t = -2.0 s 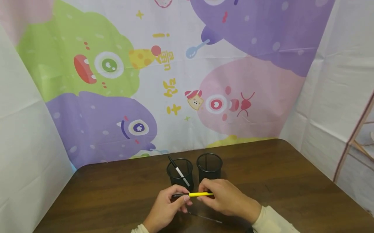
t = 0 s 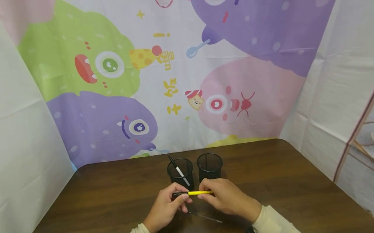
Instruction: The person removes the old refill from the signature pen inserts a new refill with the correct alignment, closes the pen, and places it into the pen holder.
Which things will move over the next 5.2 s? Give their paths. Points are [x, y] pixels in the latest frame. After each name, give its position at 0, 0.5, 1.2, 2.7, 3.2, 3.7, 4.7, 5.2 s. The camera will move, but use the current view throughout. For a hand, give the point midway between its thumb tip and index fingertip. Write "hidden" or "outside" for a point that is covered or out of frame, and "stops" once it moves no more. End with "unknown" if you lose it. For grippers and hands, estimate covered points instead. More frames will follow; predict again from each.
yellow and black pen: [193, 193] [193, 193] [193, 194] [192, 194] [192, 196] [191, 195] [189, 194] [181, 188]
left hand: [187, 189] [187, 191] [187, 191] [189, 187] [190, 189] [188, 188] [185, 184] [179, 180]

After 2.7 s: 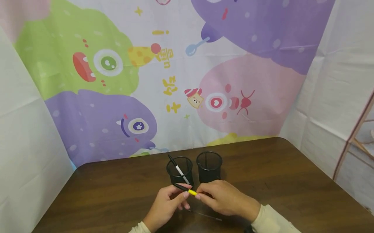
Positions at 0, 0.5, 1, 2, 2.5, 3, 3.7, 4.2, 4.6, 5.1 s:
yellow and black pen: [192, 192] [191, 194] [190, 194] [188, 192] [181, 186] [177, 184] [175, 183] [176, 183] [176, 177] [174, 167]
left hand: [188, 186] [189, 188] [187, 187] [185, 183] [178, 178] [174, 176] [172, 174] [173, 172] [174, 167] [171, 158]

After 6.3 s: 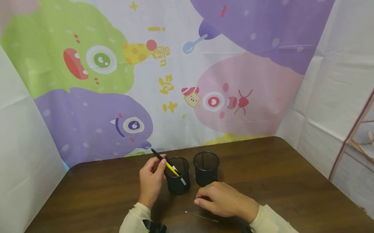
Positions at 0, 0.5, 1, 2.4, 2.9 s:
yellow and black pen: [168, 164] [168, 168] [167, 169] [170, 177] [170, 177]

